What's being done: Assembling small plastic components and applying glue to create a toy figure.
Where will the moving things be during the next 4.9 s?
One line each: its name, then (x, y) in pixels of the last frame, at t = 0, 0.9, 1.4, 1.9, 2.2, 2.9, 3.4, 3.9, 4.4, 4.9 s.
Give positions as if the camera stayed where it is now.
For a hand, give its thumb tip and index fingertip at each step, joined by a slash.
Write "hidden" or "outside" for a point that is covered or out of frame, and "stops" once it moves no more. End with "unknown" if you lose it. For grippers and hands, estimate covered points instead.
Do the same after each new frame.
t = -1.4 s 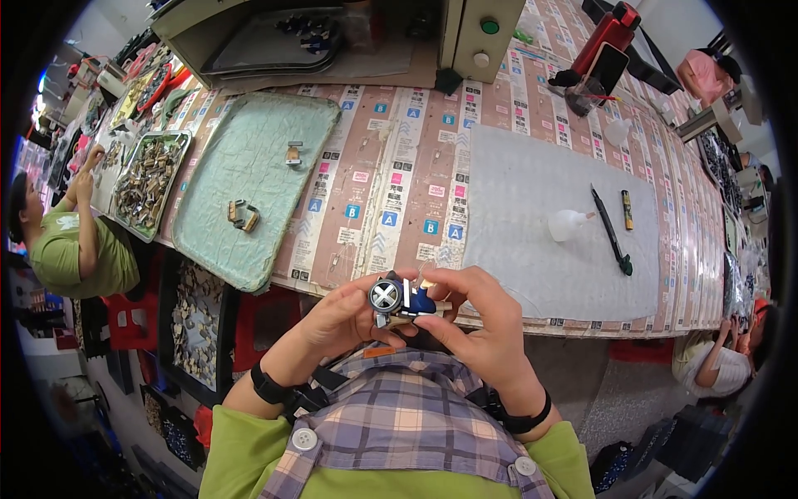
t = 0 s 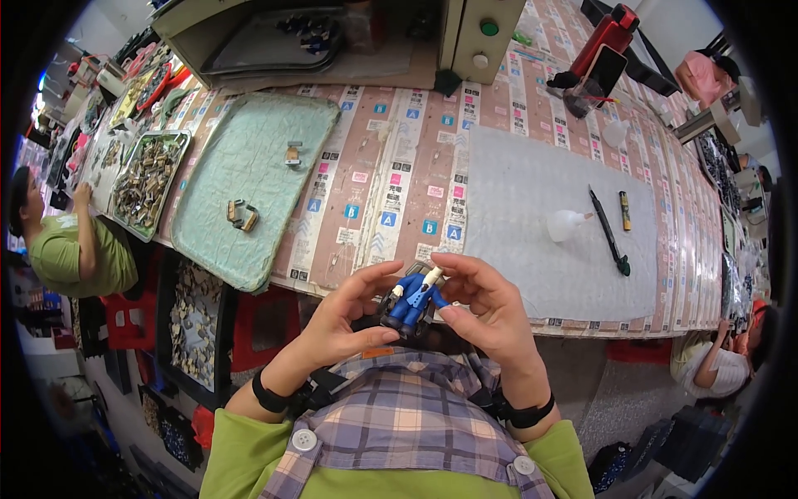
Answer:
blue toy figure in a wheelchair: (411, 301) (405, 295) (401, 293) (401, 296) (398, 295) (369, 78) (411, 42) (395, 32) stops
left hand: (400, 339)/(398, 262) (403, 341)/(388, 256) (402, 335)/(387, 256) (399, 333)/(390, 261) (404, 330)/(397, 263) (376, 83)/(372, 75) (409, 52)/(395, 39) (348, 97)/(350, 88) (323, 364)/(309, 357) (343, 409)/(316, 409)
right hand: (443, 313)/(436, 261) (424, 315)/(427, 258) (411, 334)/(423, 259) (413, 333)/(424, 259) (412, 328)/(417, 262) (464, 284)/(471, 264) (463, 287)/(464, 274) (459, 280)/(461, 270) (456, 282)/(459, 264) (463, 273)/(464, 247)

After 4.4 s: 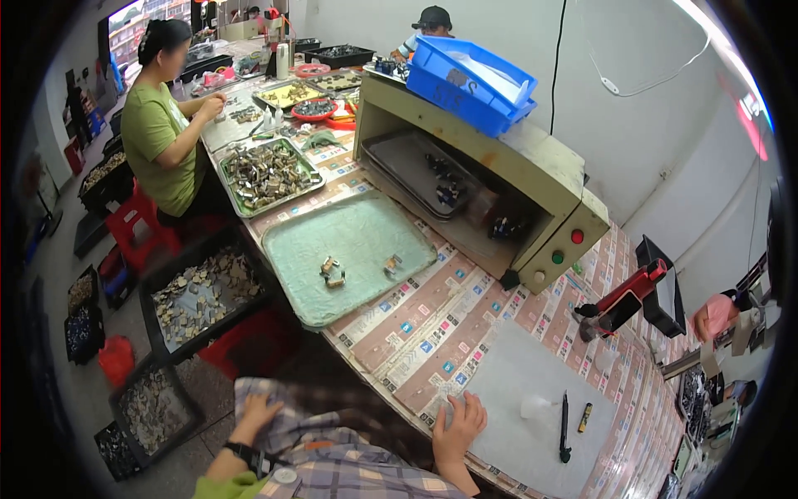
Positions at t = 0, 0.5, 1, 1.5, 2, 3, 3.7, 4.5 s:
left hand: (287, 408)/(277, 396) (267, 451)/(243, 434) (279, 445)/(255, 433) (282, 469)/(266, 464) outside unknown
right hand: (445, 412)/(455, 401) (451, 409)/(463, 393) (364, 386)/(359, 372) (185, 432)/(194, 435) (149, 488)/(151, 486) (130, 463)/(139, 463) (143, 452)/(153, 455) unknown

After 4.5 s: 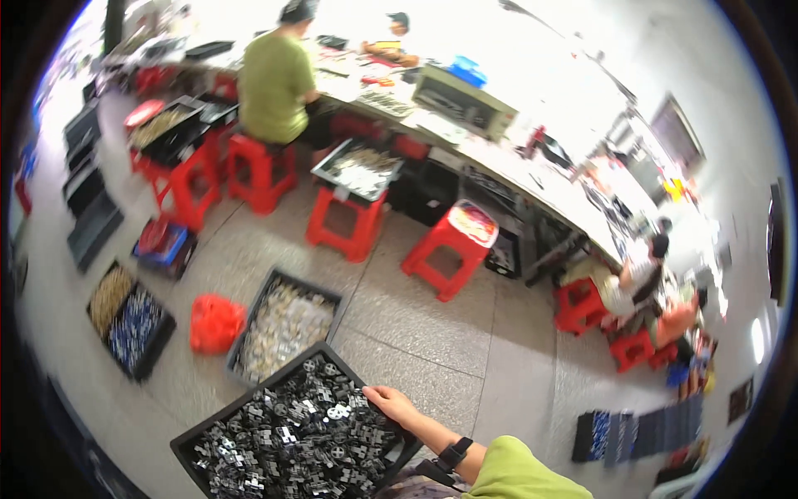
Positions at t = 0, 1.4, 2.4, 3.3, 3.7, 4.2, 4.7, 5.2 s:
black tray of black and silver parts: (297, 437) (528, 190) (502, 178) (467, 208) (473, 205) (500, 177) (510, 159) (503, 160)
small white glue bottle: (525, 171) (525, 171) (525, 171) (556, 195) stops
left hand: (192, 461)/(206, 453) (471, 167)/(473, 177) (465, 182)/(462, 185) (455, 193)/(449, 195) (456, 193)/(451, 194) (462, 190)/(460, 192) (468, 143)/(465, 148) (455, 130)/(445, 137)
right hand: (364, 391)/(367, 392) (552, 210)/(548, 218) (516, 175)/(514, 181) (551, 199)/(556, 201) (554, 195)/(559, 196) (525, 185)/(527, 197) (537, 177)/(537, 189) (540, 178)/(538, 187)

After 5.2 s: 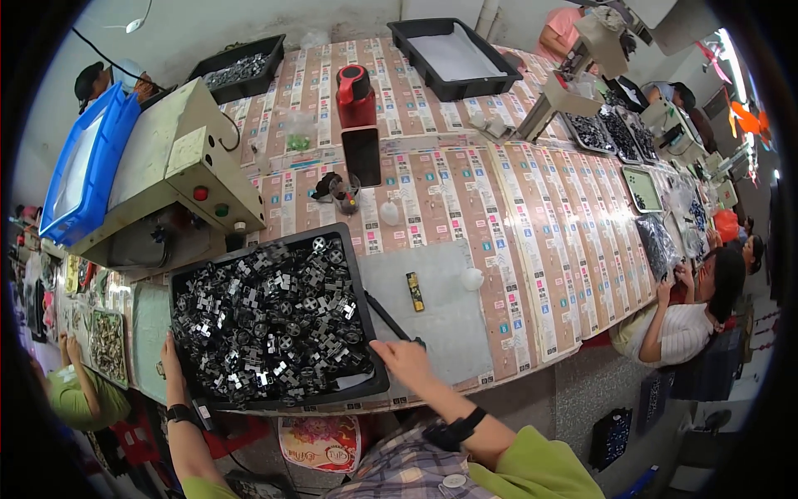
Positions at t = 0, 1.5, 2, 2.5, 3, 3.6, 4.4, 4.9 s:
black tray of black and silver parts: (272, 319) (265, 343) (267, 341) (278, 333) (269, 328) (265, 326) (286, 289) (252, 295)
left hand: (166, 332)/(176, 333) (175, 383)/(180, 392) (176, 385)/(182, 393) (181, 392)/(189, 396) (223, 389)/(227, 380) (207, 394)/(212, 382) (200, 358)/(207, 350) (253, 452)/(255, 447)
right hand: (380, 338)/(388, 350) (355, 245)/(359, 244) (440, 216)/(443, 221) (405, 256)/(411, 242) (366, 311)/(370, 304) (347, 305)/(357, 299) (360, 284)/(369, 276) (402, 336)/(412, 326)

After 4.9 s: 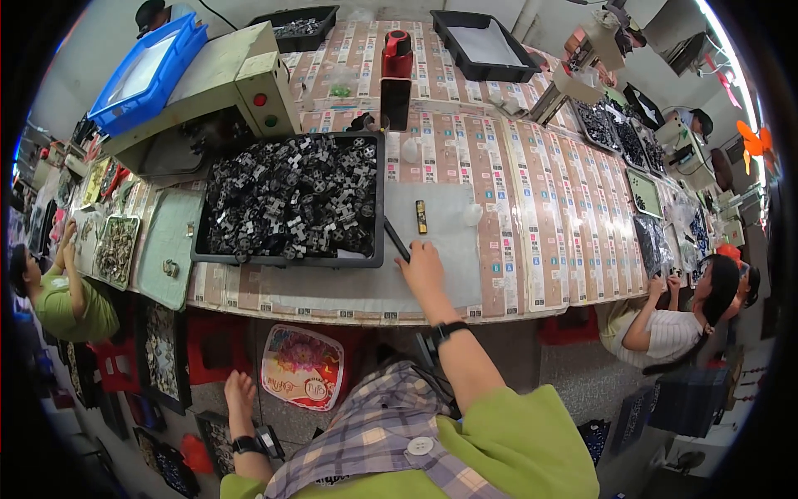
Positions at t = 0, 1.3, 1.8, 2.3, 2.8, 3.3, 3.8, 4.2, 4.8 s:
black pen-like tool: (397, 240) (417, 239) (417, 239) (417, 239) hidden hidden hidden hidden hidden
dark green putty lump: hidden (439, 244) (464, 264) (464, 264) hidden hidden hidden hidden hidden
left hand: (234, 371)/(236, 370) (248, 426)/(257, 433) (349, 444)/(353, 449) (379, 490)/(395, 487) unknown
right hand: (405, 261)/(415, 253) (442, 247)/(449, 245) (382, 297)/(395, 301) (431, 402)/(430, 389) (418, 421)/(420, 416) (371, 486)/(375, 473) outside outside outside

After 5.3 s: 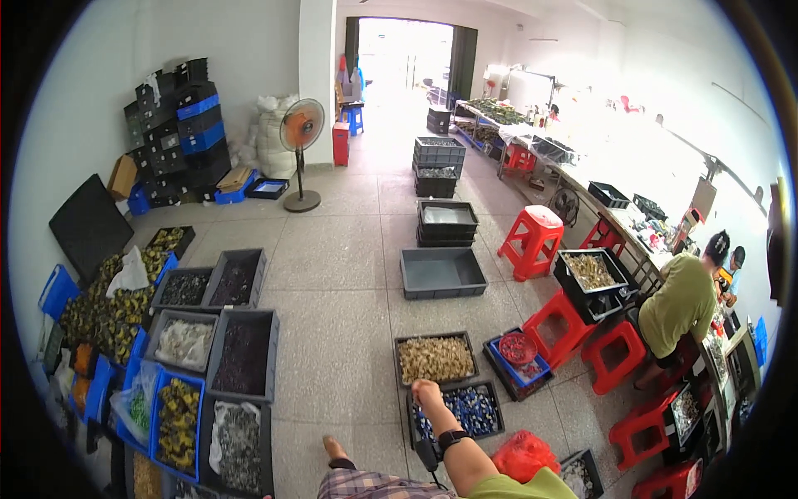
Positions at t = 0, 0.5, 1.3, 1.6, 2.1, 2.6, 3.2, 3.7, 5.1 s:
empty black tray with plastic liner: (446, 215) (446, 215) (446, 215) (446, 215) (446, 215) (445, 213) (407, 203) (367, 216) outside
left hand: outside (313, 251)/(315, 247) (381, 180)/(382, 180) (375, 189)/(377, 190) (322, 212)/(320, 216) (341, 204)/(340, 208) (362, 198)/(362, 201) (341, 231)/(358, 237) outside
right hand: (412, 387)/(410, 390) (374, 189)/(369, 188) (387, 149)/(383, 148) (418, 186)/(416, 186) (420, 239)/(424, 245) (429, 233)/(433, 240) (392, 232)/(397, 237) (321, 252)/(323, 260) outside

